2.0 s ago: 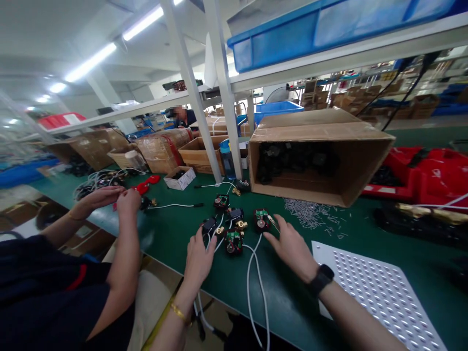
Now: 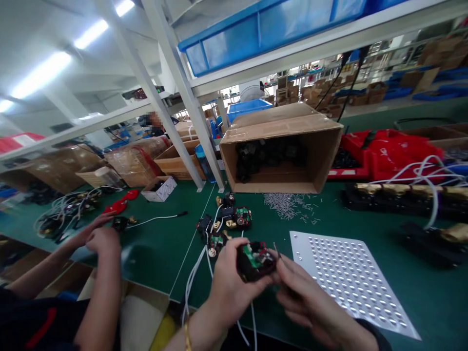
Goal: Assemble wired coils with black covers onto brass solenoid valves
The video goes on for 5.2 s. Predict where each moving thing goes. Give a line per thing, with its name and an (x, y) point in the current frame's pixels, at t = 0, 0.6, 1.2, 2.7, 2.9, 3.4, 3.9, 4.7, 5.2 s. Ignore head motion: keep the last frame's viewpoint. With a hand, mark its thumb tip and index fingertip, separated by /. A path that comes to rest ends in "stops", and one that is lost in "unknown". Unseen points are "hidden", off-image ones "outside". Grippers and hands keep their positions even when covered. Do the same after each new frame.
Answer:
wired brass valve with black housing and green circuit board: (256, 260) (293, 274) (287, 279) (308, 302) (306, 301) (307, 306) (308, 302) (310, 305) (312, 303)
black tweezers: (279, 255) hidden hidden (365, 283) (363, 286) stops
left hand: (270, 279)/(248, 243) (252, 290)/(255, 276) (241, 238)/(242, 239) (324, 341)/(325, 288) (321, 341)/(320, 283) (320, 343)/(324, 291) (321, 335)/(324, 287) (327, 346)/(323, 291) (330, 341)/(320, 296)
right hand: (274, 259)/(259, 255) (308, 277)/(290, 254) (299, 282)/(290, 263) (346, 269)/(343, 276) (335, 272)/(344, 279) stops

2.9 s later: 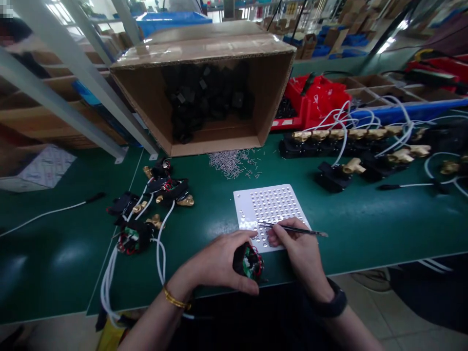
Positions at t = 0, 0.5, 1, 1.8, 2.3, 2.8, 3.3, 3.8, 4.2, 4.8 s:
wired brass valve with black housing and green circuit board: (249, 262) (249, 266) (250, 262) (252, 263) (254, 261) (260, 257) (251, 263) (260, 257) (257, 261) (258, 263)
left hand: (260, 299)/(261, 238) (260, 304)/(264, 245) (261, 293)/(264, 240) (265, 299)/(263, 244) (268, 294)/(260, 249) (274, 289)/(262, 248) (267, 293)/(253, 257) (275, 292)/(264, 248) (273, 295)/(263, 251) (274, 294)/(258, 254)

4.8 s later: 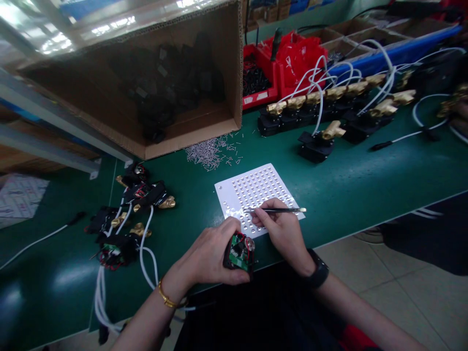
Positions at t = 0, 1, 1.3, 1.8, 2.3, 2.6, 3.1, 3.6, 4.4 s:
wired brass valve with black housing and green circuit board: (240, 253) (230, 253) (210, 248) (198, 227) (201, 227) (200, 228) (200, 227) (195, 230) (194, 231)
black tweezers: (276, 210) (271, 212) (271, 214) (234, 218) (228, 219) (225, 219) (226, 219) (225, 218) (214, 218)
left hand: (255, 282)/(242, 243) (244, 284)/(239, 236) (222, 284)/(216, 230) (217, 239)/(189, 216) (219, 240)/(190, 214) (218, 239)/(190, 213) (219, 238)/(189, 212) (214, 239)/(178, 219) (202, 242)/(193, 233)
right hand: (256, 208)/(260, 211) (251, 214)/(255, 218) (250, 214)/(256, 213) (227, 218)/(230, 217) (211, 222)/(218, 219) (208, 224)/(216, 219) (207, 224)/(217, 220) (205, 223)/(214, 219) (207, 224)/(200, 204)

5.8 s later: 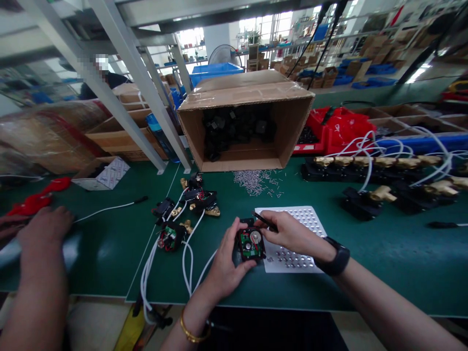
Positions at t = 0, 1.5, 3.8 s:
wired brass valve with black housing and green circuit board: (250, 245) (246, 239) (246, 233)
black tweezers: (266, 222) (290, 246) (290, 184)
left hand: (253, 262)/(237, 220) (254, 256)/(240, 223) (248, 250)/(236, 219)
right hand: (263, 230)/(258, 231) (271, 245)/(272, 240) (275, 187)/(278, 196)

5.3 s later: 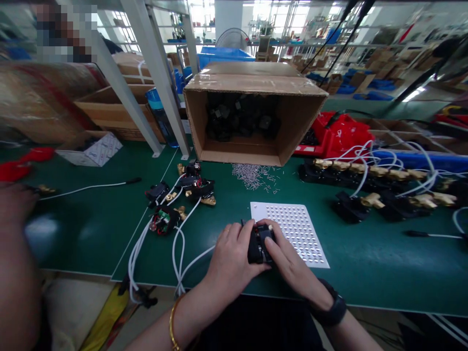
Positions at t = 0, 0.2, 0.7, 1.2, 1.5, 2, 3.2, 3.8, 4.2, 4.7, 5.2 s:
wired brass valve with black housing and green circuit board: (259, 249) (256, 247) (240, 236) (241, 231) (257, 234) (237, 231) stops
black tweezers: (269, 229) (266, 229) (262, 236) (278, 235) (287, 235) hidden hidden (256, 209) (254, 216) (274, 190) (278, 188)
black plastic cover: (260, 243) (257, 242) (241, 237) (243, 232) (259, 236) (233, 238) stops
left hand: (267, 266)/(256, 223) (262, 259)/(257, 221) (234, 222)/(234, 208) (237, 223)/(231, 204) (194, 228)/(196, 221) unknown
right hand: (267, 237)/(258, 225) (258, 238)/(256, 220) (241, 247)/(240, 232) unknown

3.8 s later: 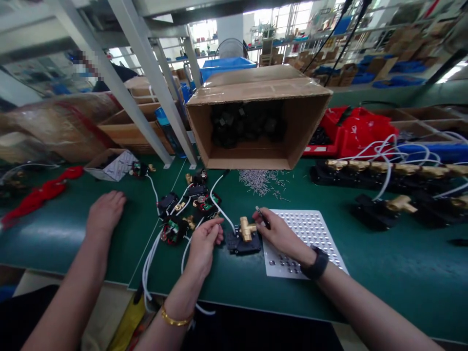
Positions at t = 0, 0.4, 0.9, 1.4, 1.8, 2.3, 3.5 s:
black tweezers: (263, 217) (262, 224) (283, 196) (286, 194) (277, 244) (277, 256) (269, 253)
left hand: (223, 224)/(223, 221) (230, 227)/(228, 225) (232, 228)/(234, 229) (226, 232)/(236, 233) (229, 234)/(237, 235) (217, 237)/(226, 224) (229, 263)/(229, 261)
right hand: (257, 223)/(254, 220) (258, 225)/(252, 227) (281, 198)/(282, 199) (283, 199)/(280, 201) (265, 241)/(265, 247) (263, 252)/(261, 256) (268, 252)/(264, 255)

